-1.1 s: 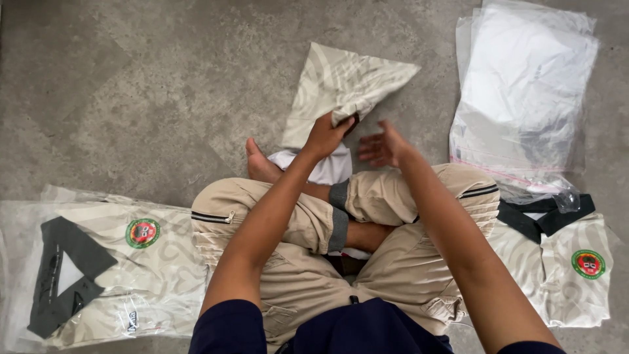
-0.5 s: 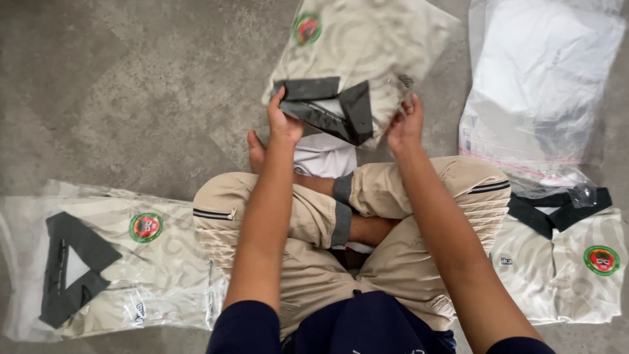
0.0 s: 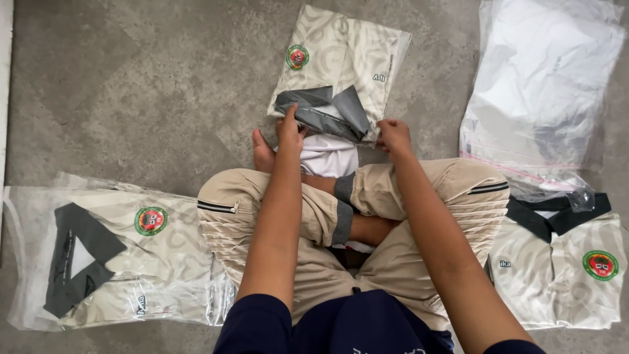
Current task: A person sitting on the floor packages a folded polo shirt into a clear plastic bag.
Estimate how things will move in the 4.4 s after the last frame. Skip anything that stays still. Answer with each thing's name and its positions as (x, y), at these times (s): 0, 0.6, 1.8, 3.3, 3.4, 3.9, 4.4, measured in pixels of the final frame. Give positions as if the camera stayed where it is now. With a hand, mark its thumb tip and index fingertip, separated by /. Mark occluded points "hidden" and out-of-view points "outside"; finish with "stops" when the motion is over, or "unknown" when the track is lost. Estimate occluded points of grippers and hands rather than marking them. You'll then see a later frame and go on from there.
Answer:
folded beige polo shirt in clear plastic bag: (337, 73) (338, 74) (334, 79) (365, 84) (355, 86) (347, 89) (353, 96)
left hand: (298, 99)/(289, 111) (304, 109)/(290, 120) (295, 101)/(272, 107) (311, 110)/(295, 111) (309, 107)/(280, 106) (313, 119)/(300, 112) (345, 131)/(336, 107)
right hand: (378, 122)/(384, 124) (375, 123)/(377, 127) (402, 87)/(419, 71) (395, 132)/(396, 137) (379, 137)/(373, 143) (397, 116)/(404, 117) (365, 130)/(377, 106)

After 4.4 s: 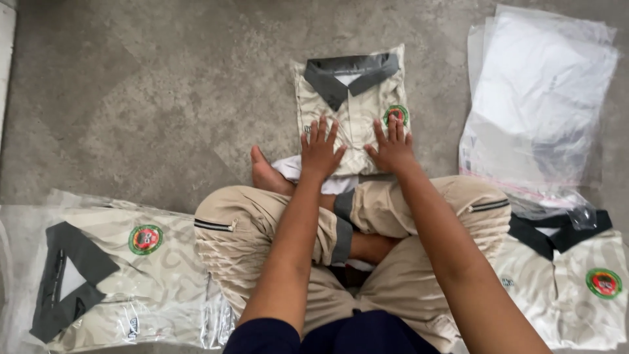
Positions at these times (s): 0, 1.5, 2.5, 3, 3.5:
folded beige polo shirt in clear plastic bag: (352, 113) (357, 124) outside outside outside
left hand: (345, 148)/(336, 124) (320, 96)/(309, 94) (187, 9)/outside outside unknown
right hand: (365, 147)/(376, 123) (393, 101)/(392, 100) outside outside outside

